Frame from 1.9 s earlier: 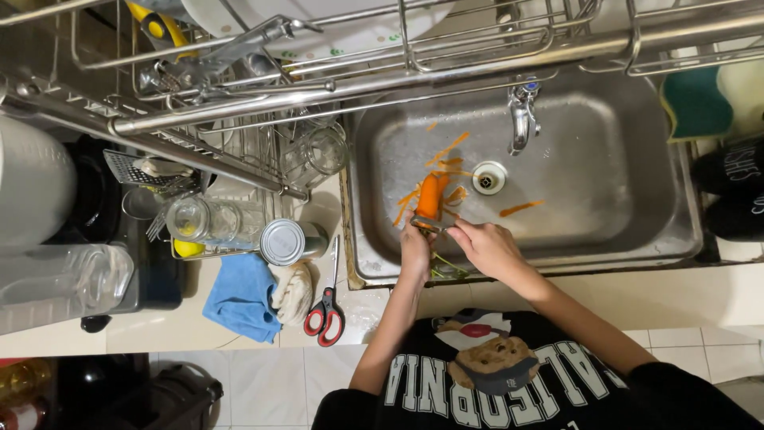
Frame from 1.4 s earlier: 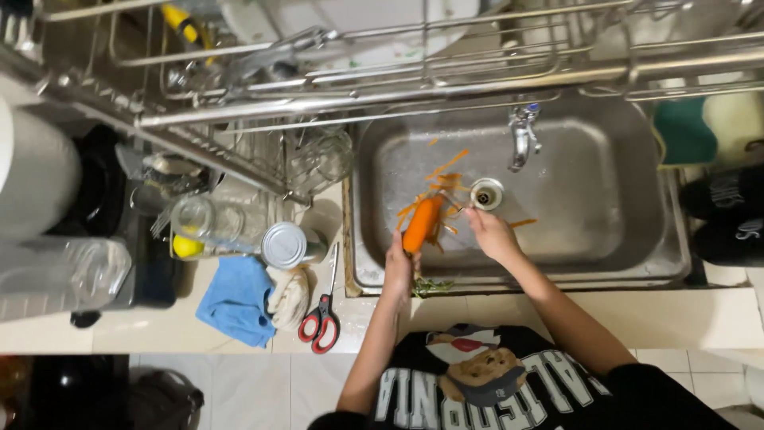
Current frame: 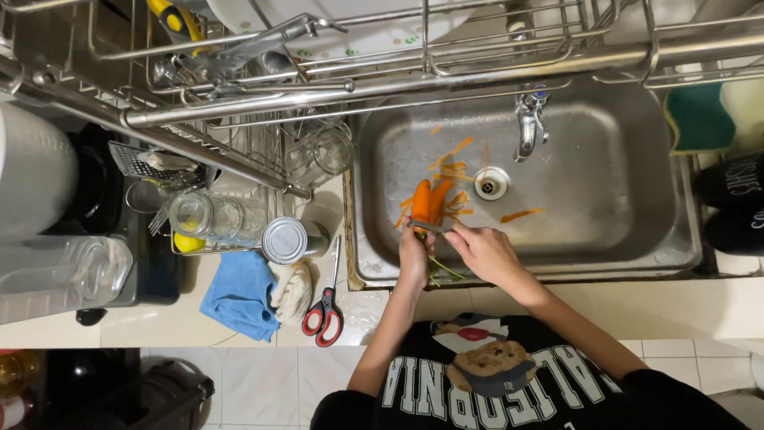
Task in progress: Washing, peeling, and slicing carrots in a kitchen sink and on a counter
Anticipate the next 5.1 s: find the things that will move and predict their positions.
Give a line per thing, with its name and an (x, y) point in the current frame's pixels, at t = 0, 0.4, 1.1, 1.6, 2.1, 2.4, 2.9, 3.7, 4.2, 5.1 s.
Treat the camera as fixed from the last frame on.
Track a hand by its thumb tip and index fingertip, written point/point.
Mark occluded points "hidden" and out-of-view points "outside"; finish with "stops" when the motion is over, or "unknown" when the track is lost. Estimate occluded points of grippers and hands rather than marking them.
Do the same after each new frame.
short thick carrot: (420, 204) (432, 218) (422, 204) (434, 223) (423, 203) (425, 220) (411, 207) (425, 215) (430, 206) (432, 216)
metal vegetable peeler: (437, 228) (465, 194) (435, 230) (463, 188) (435, 227) (456, 194) (437, 227) (469, 180) (442, 232) (442, 237)
left hand: (404, 219)/(426, 227) (410, 226)/(429, 237) (403, 222)/(421, 220) (407, 223)/(433, 238) (409, 227)/(431, 246) (407, 233)/(426, 253) (395, 210)/(424, 242) (408, 226)/(430, 233) stops
right hand: (450, 237)/(453, 235) (467, 195)/(471, 201) (450, 236)/(453, 233) (470, 199)/(473, 196) (447, 233)/(449, 227) (457, 202)/(456, 203) (449, 233)/(451, 233) (477, 193)/(479, 188) (455, 235)/(457, 231) (453, 237)/(454, 235)

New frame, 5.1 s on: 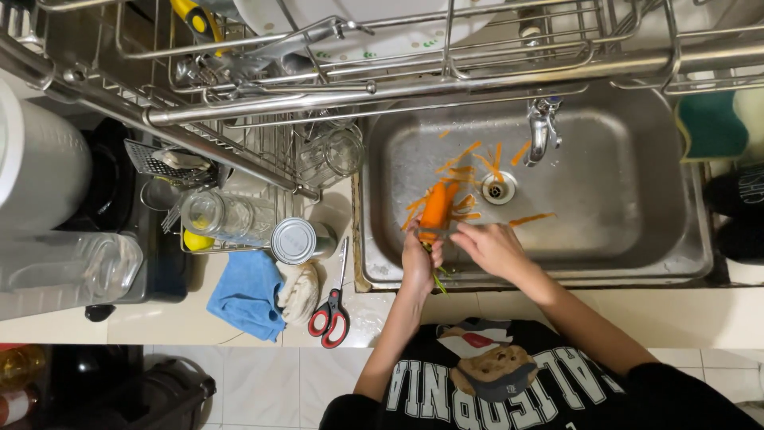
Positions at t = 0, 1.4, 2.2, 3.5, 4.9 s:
short thick carrot: (433, 211) (429, 217) (421, 214) (443, 185) (395, 195)
longer tapered carrot: (450, 197) (450, 197) (450, 197) hidden (404, 200)
metal vegetable peeler: (443, 232) (461, 197) (523, 179) (537, 184) (537, 184)
left hand: (414, 220)/(429, 224) (407, 217)/(429, 245) (403, 219)/(412, 221) (445, 199)/(433, 188) (416, 186)/(401, 186)
right hand: (454, 233)/(455, 231) (470, 210)/(475, 211) (533, 191)/(538, 188) unknown

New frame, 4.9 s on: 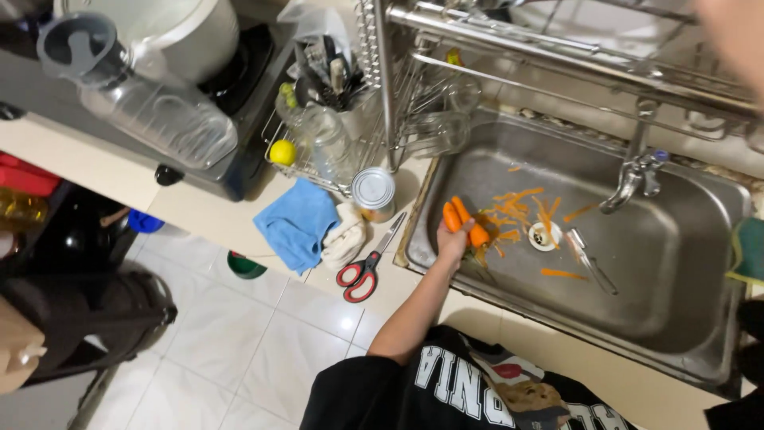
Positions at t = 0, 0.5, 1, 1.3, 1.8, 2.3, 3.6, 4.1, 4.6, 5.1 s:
short thick carrot: (451, 219) (462, 218) (460, 224) (486, 223) (495, 228) (522, 197) (469, 254) (506, 242) (515, 237) (553, 239)
longer tapered carrot: (470, 223) (478, 226) (463, 220) (483, 230) hidden hidden (489, 229) stops
small white patterned plate: hidden hidden (595, 241) (657, 290) (639, 257) stops
black-handled kitchen knife: hidden hidden hidden hidden hidden hidden (508, 261) (527, 251) (514, 255) (499, 236)
left hand: (475, 217)/(458, 213) (483, 221)/(466, 216) (476, 228)/(461, 223) (489, 243)/(467, 224) (493, 237)/(483, 221) (528, 206)/(500, 198) (462, 255)/(458, 251) (481, 259)/(473, 246) (486, 257)/(479, 239) (512, 256)/(505, 239)

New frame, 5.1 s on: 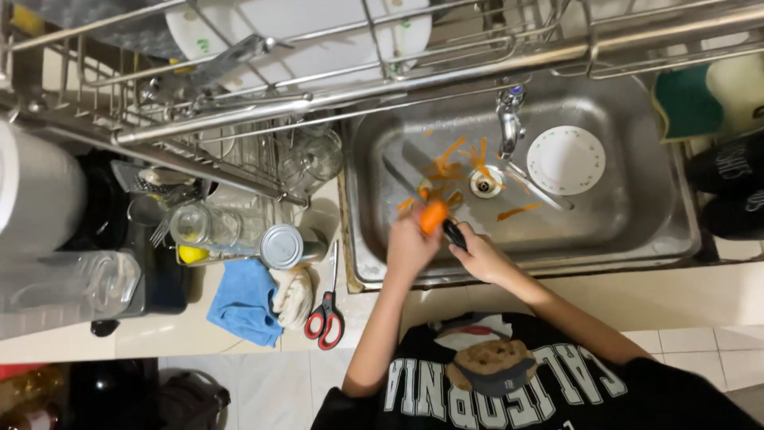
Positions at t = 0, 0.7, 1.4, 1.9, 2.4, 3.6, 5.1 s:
short thick carrot: (432, 217) (425, 218) (426, 208) (431, 189) (522, 176) (570, 176) (570, 176)
longer tapered carrot: (423, 203) (423, 203) (423, 203) (423, 203) (423, 203) (436, 225) (436, 230)
black-handled kitchen knife: (430, 208) (449, 207) (455, 214) (449, 228) (601, 189) (462, 209) (459, 223)
left hand: (438, 228)/(428, 214) (424, 223)/(410, 209) (432, 223)/(423, 212) (430, 213)/(418, 192) (533, 184)/(516, 182) (439, 229)/(424, 229) (440, 248)/(426, 241)
right hand: (453, 247)/(455, 235) (476, 254)/(480, 239) (482, 264)/(485, 248) (461, 249)/(470, 230) (594, 221)/(600, 223) (488, 254)/(495, 242) (489, 267)/(492, 254)

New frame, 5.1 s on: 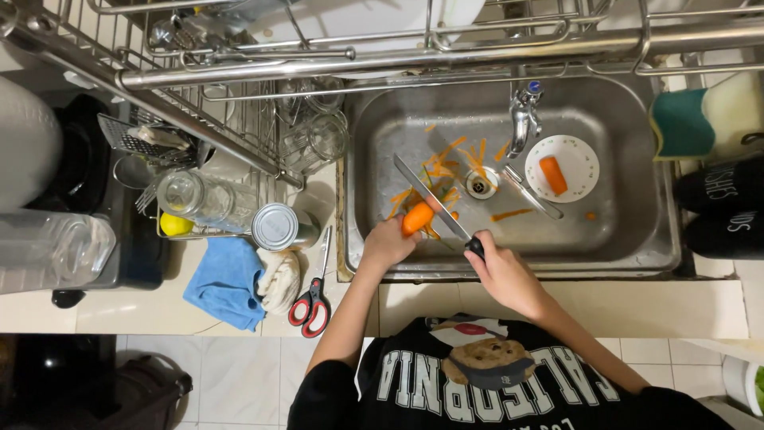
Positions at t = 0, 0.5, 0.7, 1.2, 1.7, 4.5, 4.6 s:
longer tapered carrot: (418, 217) (422, 218) (421, 216) (446, 205) (453, 183) (578, 166) (578, 166)
black-handled kitchen knife: (443, 211) (445, 212) (435, 203) (430, 198) (550, 208) hidden hidden
left hand: (421, 235)/(407, 228) (421, 236)/(407, 223) (416, 232)/(400, 221) (430, 220)/(412, 218) (471, 187)/(460, 182) (386, 224)/(384, 218) (392, 227)/(389, 221)
right hand: (470, 257)/(474, 245) (472, 258)/(477, 245) (460, 243)/(467, 228) (465, 234)/(463, 212) (555, 239)/(565, 226) unknown

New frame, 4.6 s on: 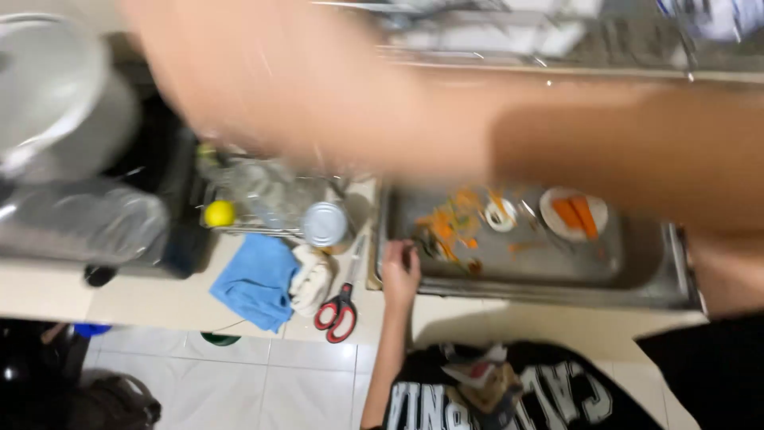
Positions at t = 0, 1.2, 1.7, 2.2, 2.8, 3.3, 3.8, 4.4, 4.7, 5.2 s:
pile of carrot peels: (451, 223) (451, 223) (454, 212) (448, 223) (435, 217) (421, 238) (427, 243) (419, 245) (419, 245) (420, 253)
left hand: (412, 253)/(410, 247) (431, 261)/(429, 251) (511, 216)/(522, 208) (437, 217)/(436, 223) (411, 229)/(412, 210) (407, 251)/(408, 236) (410, 248)/(411, 241) (402, 249)/(403, 244) stops
right hand: (242, 116)/(210, 78) (533, 242)/(533, 236) (601, 254)/(599, 248) (549, 253)/(552, 254) (495, 185)/(509, 182) (428, 241)/(419, 236) (451, 255)/(449, 247) (448, 218)/(445, 214) (437, 197)/(436, 195) (446, 249)/(444, 237)

